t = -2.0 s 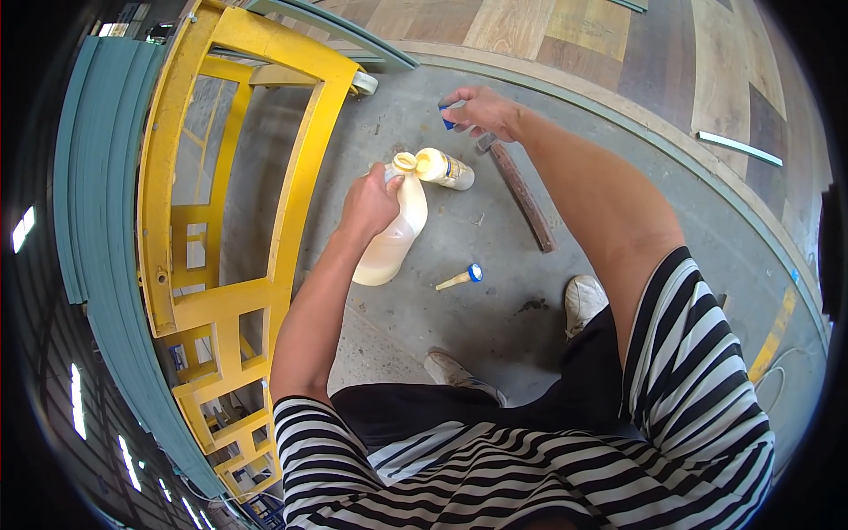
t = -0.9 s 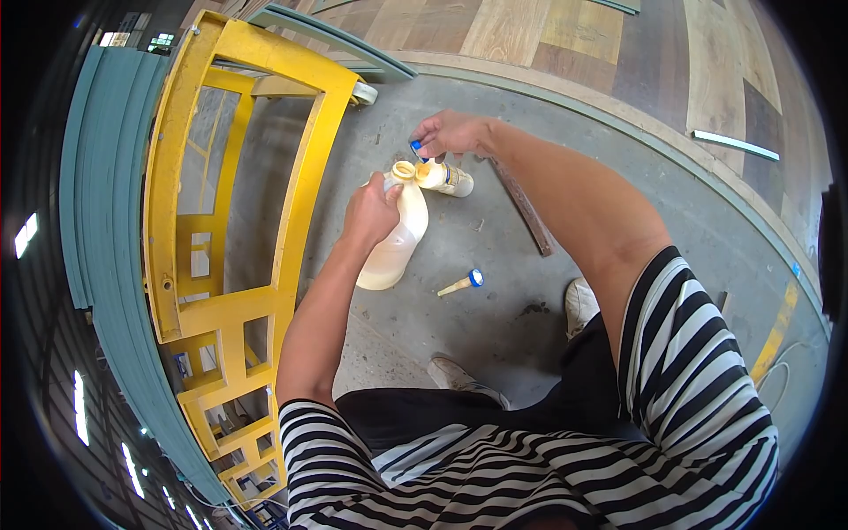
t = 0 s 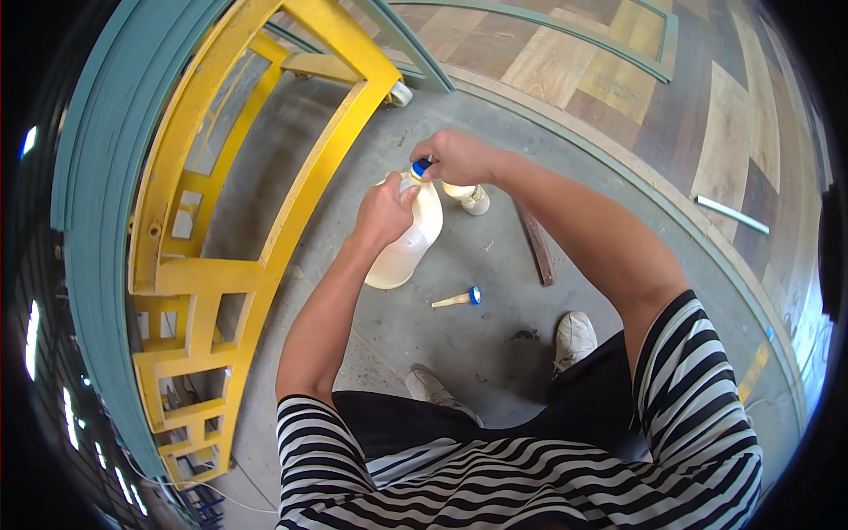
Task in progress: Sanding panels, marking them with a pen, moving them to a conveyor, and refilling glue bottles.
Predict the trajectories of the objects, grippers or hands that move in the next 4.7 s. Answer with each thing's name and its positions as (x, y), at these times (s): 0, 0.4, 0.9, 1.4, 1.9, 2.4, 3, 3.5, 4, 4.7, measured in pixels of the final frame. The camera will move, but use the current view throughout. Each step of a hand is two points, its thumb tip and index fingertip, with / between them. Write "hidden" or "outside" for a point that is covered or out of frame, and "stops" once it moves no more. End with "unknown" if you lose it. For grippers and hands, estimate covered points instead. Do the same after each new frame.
large white glue jug: (405, 238) (397, 247) (392, 250) (391, 250) (385, 248) (379, 202) (375, 180) stops
blue jug cap: (420, 168) (392, 205) (381, 197) (379, 204) (396, 193) (335, 156) hidden hidden (335, 150) (335, 150)
glue nozzle with blue collar: (457, 299) (457, 299) (457, 299) (457, 299) (457, 299) (457, 299) (457, 299) (460, 295) (446, 269) (459, 121)
left hand: (413, 191)/(399, 192) (397, 214)/(387, 211) (389, 216)/(382, 212) (382, 218)/(375, 215) (404, 217)/(393, 218) (346, 173)/(342, 177) (339, 216)/(321, 205) (350, 229)/(337, 218) (349, 235)/(338, 225) (356, 231)/(345, 220)
right hand: (430, 180)/(421, 164) (408, 210)/(392, 198) (387, 204)/(386, 190) (393, 212)/(385, 195) (395, 201)/(417, 189) (413, 173)/(423, 167) (484, 308)/(479, 289) (483, 303)/(481, 281) (468, 276)/(472, 255) (458, 147)/(463, 146)

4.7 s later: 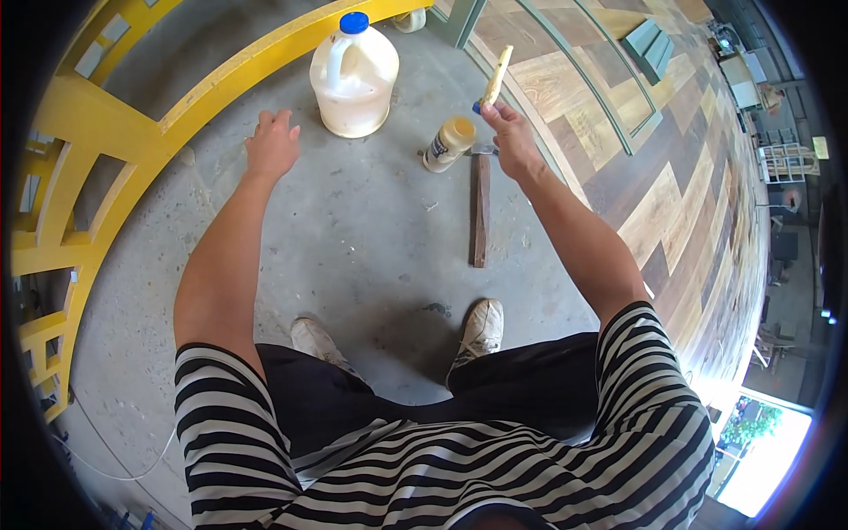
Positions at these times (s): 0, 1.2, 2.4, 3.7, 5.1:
glue nozzle with blue collar: (494, 81) (474, 112) stops
left hand: (295, 130)/(287, 113) (450, 168)/(434, 116) (459, 159)/(448, 124) stops
right hand: (483, 102)/(477, 103) (460, 141)/(469, 124) (468, 146)/(465, 112) (450, 142)/(476, 124) (466, 146)/(460, 118)

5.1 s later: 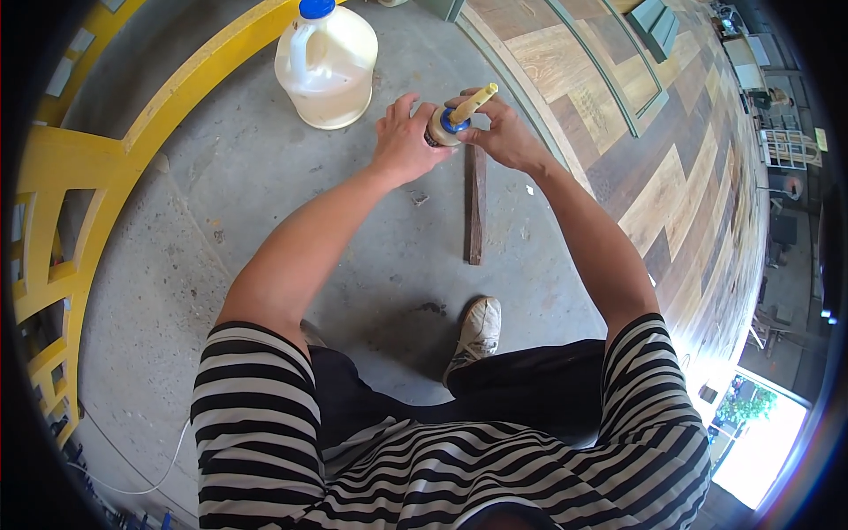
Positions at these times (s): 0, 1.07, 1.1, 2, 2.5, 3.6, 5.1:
small glue squeeze bottle: (443, 129) (439, 138) (441, 137) (397, 57) stops
glue nozzle with blue collar: (469, 107) (463, 103) (466, 102) (417, 18) (417, 1) stops
left hand: (449, 149)/(435, 111) (394, 154)/(388, 132) (388, 154)/(385, 134) (333, 197)/(337, 185) (371, 62)/(410, 96) (345, 171)/(342, 166) outside
right hand: (457, 138)/(450, 105) (430, 144)/(462, 100) (431, 144)/(461, 102) (393, 63)/(425, 39) (520, 66)/(456, 87) (462, 138)/(469, 128) (586, 330)/(584, 255)

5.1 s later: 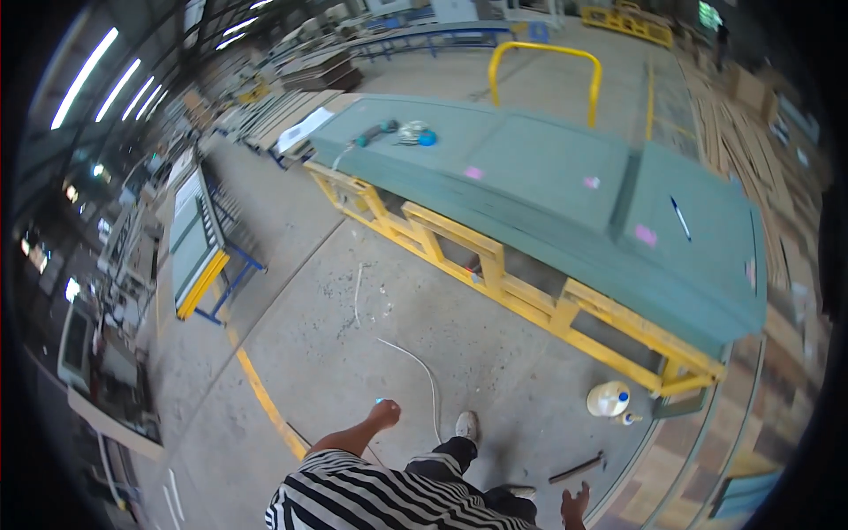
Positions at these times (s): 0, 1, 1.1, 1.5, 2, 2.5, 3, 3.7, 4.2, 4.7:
crumpled white rag: (412, 131) (412, 131) (412, 131) (412, 131) (412, 131) (412, 131) (414, 131) (419, 129) (415, 124) (398, 109)
left hand: (399, 409)/(397, 413) (391, 504)/(389, 501) (378, 466)/(380, 459) (344, 329)/(348, 324) (357, 244)/(363, 238) (360, 164)/(363, 154) (403, 149)/(409, 143) (372, 107)/(392, 108) (354, 105)/(385, 105) (396, 110)/(393, 108)
right hand: (568, 492)/(584, 483) (531, 373)/(533, 370) (524, 364)/(526, 361) (501, 289)/(506, 288) (424, 158)/(426, 152) (417, 147)/(416, 142) (418, 148)/(421, 143) (414, 147)/(421, 143) (421, 129)/(425, 130) (405, 109)/(406, 112)

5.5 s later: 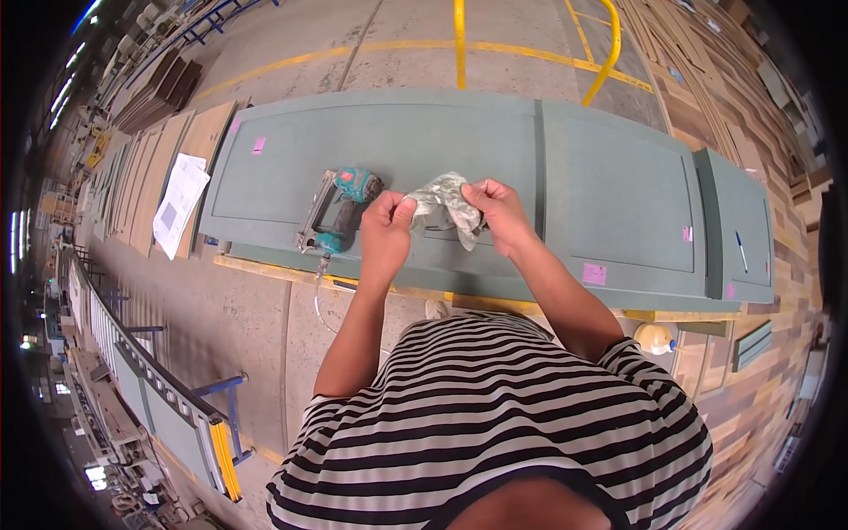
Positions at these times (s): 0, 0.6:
left hand: (412, 201)/(412, 205) (422, 200)/(424, 192)
right hand: (466, 185)/(467, 195) (461, 235)/(454, 178)

